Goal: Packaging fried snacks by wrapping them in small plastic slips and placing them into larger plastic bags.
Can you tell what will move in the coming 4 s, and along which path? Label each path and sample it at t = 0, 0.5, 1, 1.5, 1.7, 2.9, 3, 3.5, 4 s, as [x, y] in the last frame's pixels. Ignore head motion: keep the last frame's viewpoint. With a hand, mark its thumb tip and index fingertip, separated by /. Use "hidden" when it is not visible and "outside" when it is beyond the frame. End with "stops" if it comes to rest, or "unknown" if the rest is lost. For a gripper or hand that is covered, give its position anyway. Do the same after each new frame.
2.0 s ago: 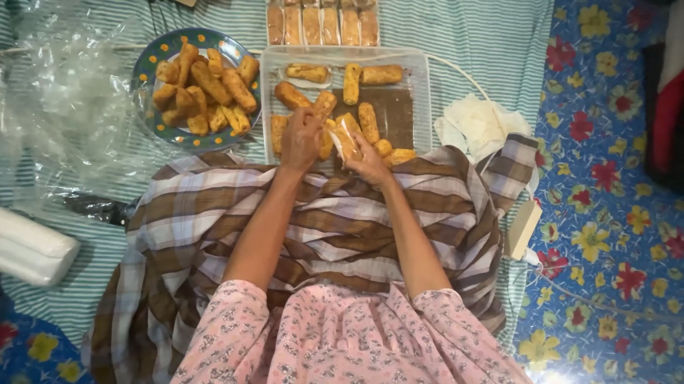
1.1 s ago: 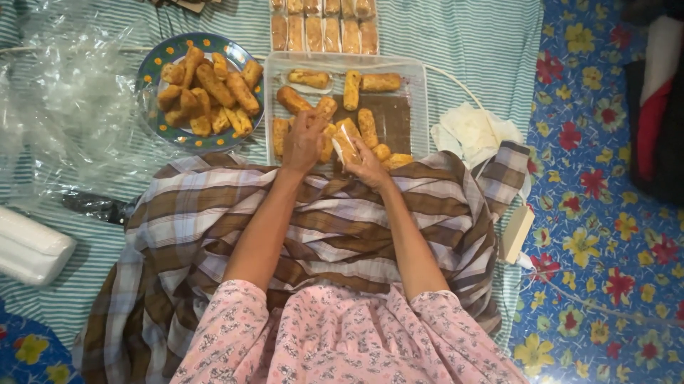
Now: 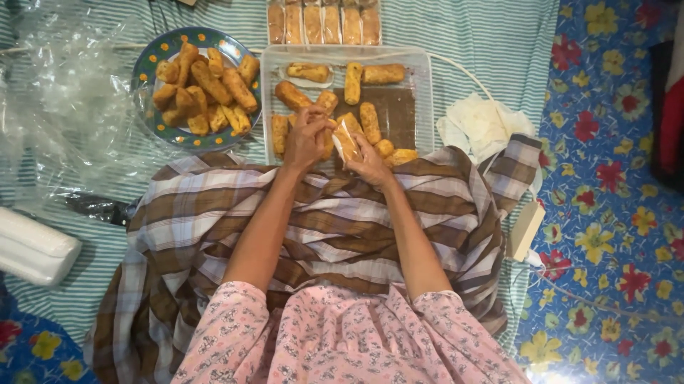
fried snack in clear plastic slip: [347, 139] [346, 141] [347, 143] [347, 141] [347, 139] [347, 140] [351, 137] [343, 102] [337, 108]
left hand: [325, 127]/[335, 130] [328, 134]/[329, 135] [326, 135]/[329, 127] [328, 131]/[328, 134] [325, 127]/[323, 127] [320, 120]/[316, 123] [322, 121]/[318, 122] [340, 127]/[332, 110] [341, 132]/[332, 112]
right hand: [347, 165]/[344, 136] [349, 166]/[344, 140] [350, 167]/[347, 139] [349, 168]/[346, 138] [347, 167]/[346, 137] [347, 166]/[351, 134] [351, 155]/[354, 128] [344, 123]/[351, 99] [349, 122]/[351, 105]

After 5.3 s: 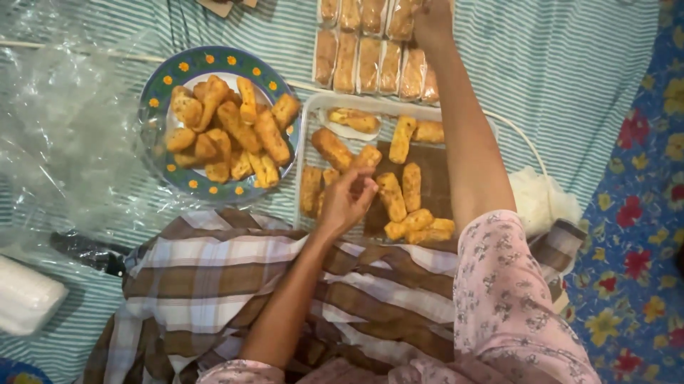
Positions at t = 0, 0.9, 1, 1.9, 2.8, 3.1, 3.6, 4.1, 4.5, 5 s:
fried snack in clear plastic slip: [403, 18] [408, 20] [408, 19] [439, 28] stops
left hand: [373, 188]/[373, 171] [374, 191]/[375, 177] [374, 191]/[375, 178] [379, 192]/[369, 198] [341, 179]/[389, 186] [381, 259]/[400, 191] [352, 170]/[360, 144] [320, 193]/[387, 182] [406, 239]/[412, 195] [343, 199]/[353, 162]
right hand: [421, 14]/[416, 11] [401, 30]/[410, 18] [402, 30]/[410, 11] [398, 154]/[404, 143] [366, 175]/[374, 144] [388, 160]/[398, 137] [337, 214]/[364, 170] [404, 170]/[420, 143] [410, 201]/[385, 165] [337, 225]/[339, 180]

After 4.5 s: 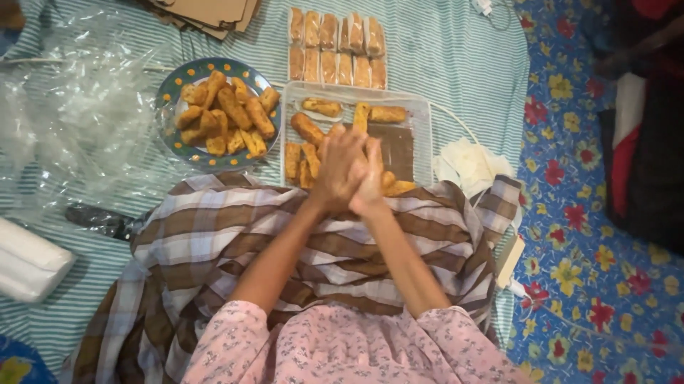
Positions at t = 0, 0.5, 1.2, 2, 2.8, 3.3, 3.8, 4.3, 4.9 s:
left hand: [366, 169]/[366, 136] [316, 157]/[321, 132] [337, 148]/[327, 131] [328, 157]/[332, 155] [337, 155]/[331, 159] [345, 155]/[333, 149] [339, 158]/[334, 148] [334, 166]/[332, 164] [330, 158]/[323, 162]
right hand: [367, 146]/[346, 130] [311, 162]/[308, 127] [350, 177]/[362, 150] [336, 196]/[349, 163] [335, 199]/[349, 169] [333, 198]/[347, 172] [333, 198]/[346, 175] stops

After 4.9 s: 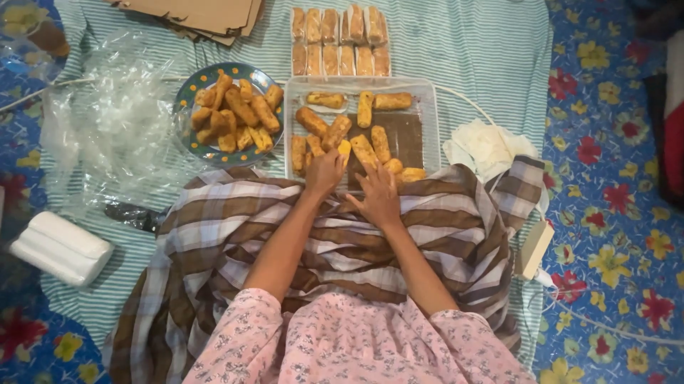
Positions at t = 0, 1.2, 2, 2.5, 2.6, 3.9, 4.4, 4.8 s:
left hand: [343, 157]/[337, 161] [340, 159]/[342, 152] [342, 158]/[343, 143] [347, 155]/[345, 154] [349, 158]/[343, 155] [347, 160]/[339, 167] [346, 160]/[339, 168] [343, 160]/[342, 149]

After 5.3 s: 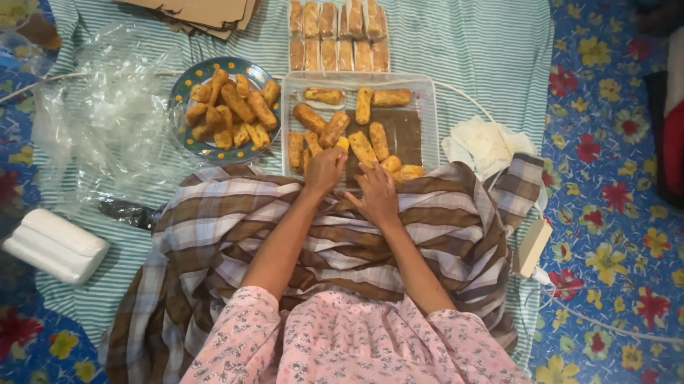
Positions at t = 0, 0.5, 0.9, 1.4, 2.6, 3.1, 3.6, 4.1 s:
left hand: [346, 158]/[343, 157] [348, 161]/[343, 162] [347, 160]/[343, 163] [348, 158]/[342, 159] [347, 162]/[345, 152] [345, 161]/[345, 153] [348, 159]/[342, 162] [345, 162]/[343, 143]

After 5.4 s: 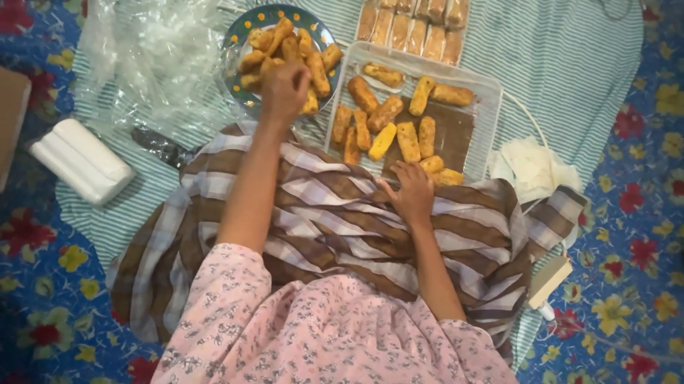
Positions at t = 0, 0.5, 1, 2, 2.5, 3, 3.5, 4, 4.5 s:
left hand: [305, 74]/[308, 77] [388, 146]/[385, 145] [394, 160]/[392, 159] stops

